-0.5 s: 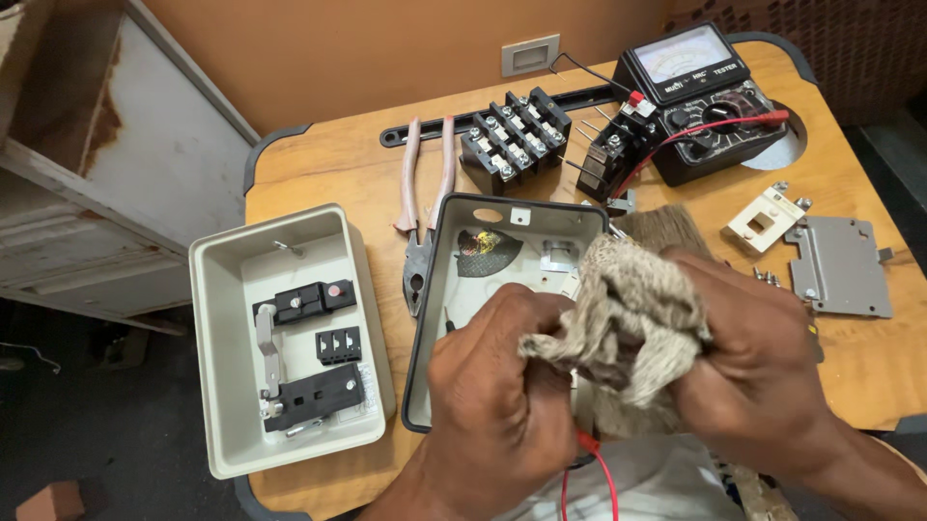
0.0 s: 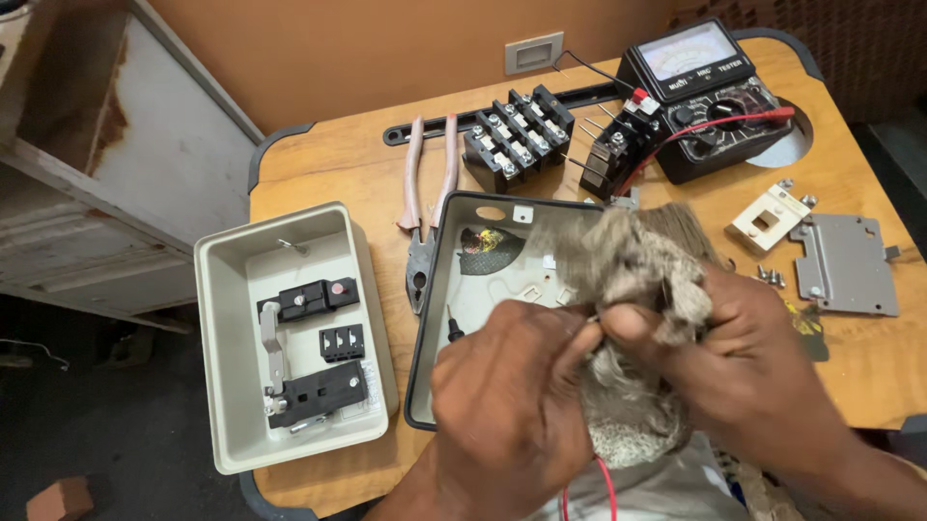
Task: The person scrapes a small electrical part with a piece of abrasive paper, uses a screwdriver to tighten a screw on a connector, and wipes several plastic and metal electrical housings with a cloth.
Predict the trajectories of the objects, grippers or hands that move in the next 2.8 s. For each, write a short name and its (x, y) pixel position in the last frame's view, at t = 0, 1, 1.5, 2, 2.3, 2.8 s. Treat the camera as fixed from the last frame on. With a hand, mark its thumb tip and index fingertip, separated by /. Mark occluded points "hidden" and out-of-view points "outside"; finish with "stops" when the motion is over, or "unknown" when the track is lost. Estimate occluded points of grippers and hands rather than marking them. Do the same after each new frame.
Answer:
dirty beige cloth: (637, 311) (597, 331) (581, 349) (689, 304) (627, 318) (712, 214)
small cream plastic strip: hidden hidden hidden (561, 295) (569, 295) (583, 297)
left hand: (588, 323)/(573, 326) (535, 359)/(572, 316) (564, 309)/(567, 327) (550, 299)/(551, 321) (550, 330)/(560, 323) (552, 318)/(550, 323)
right hand: (631, 311)/(614, 292) (622, 363)/(619, 277) (610, 340)/(609, 287) (652, 334)/(675, 272) (648, 340)/(622, 308) (686, 254)/(678, 265)

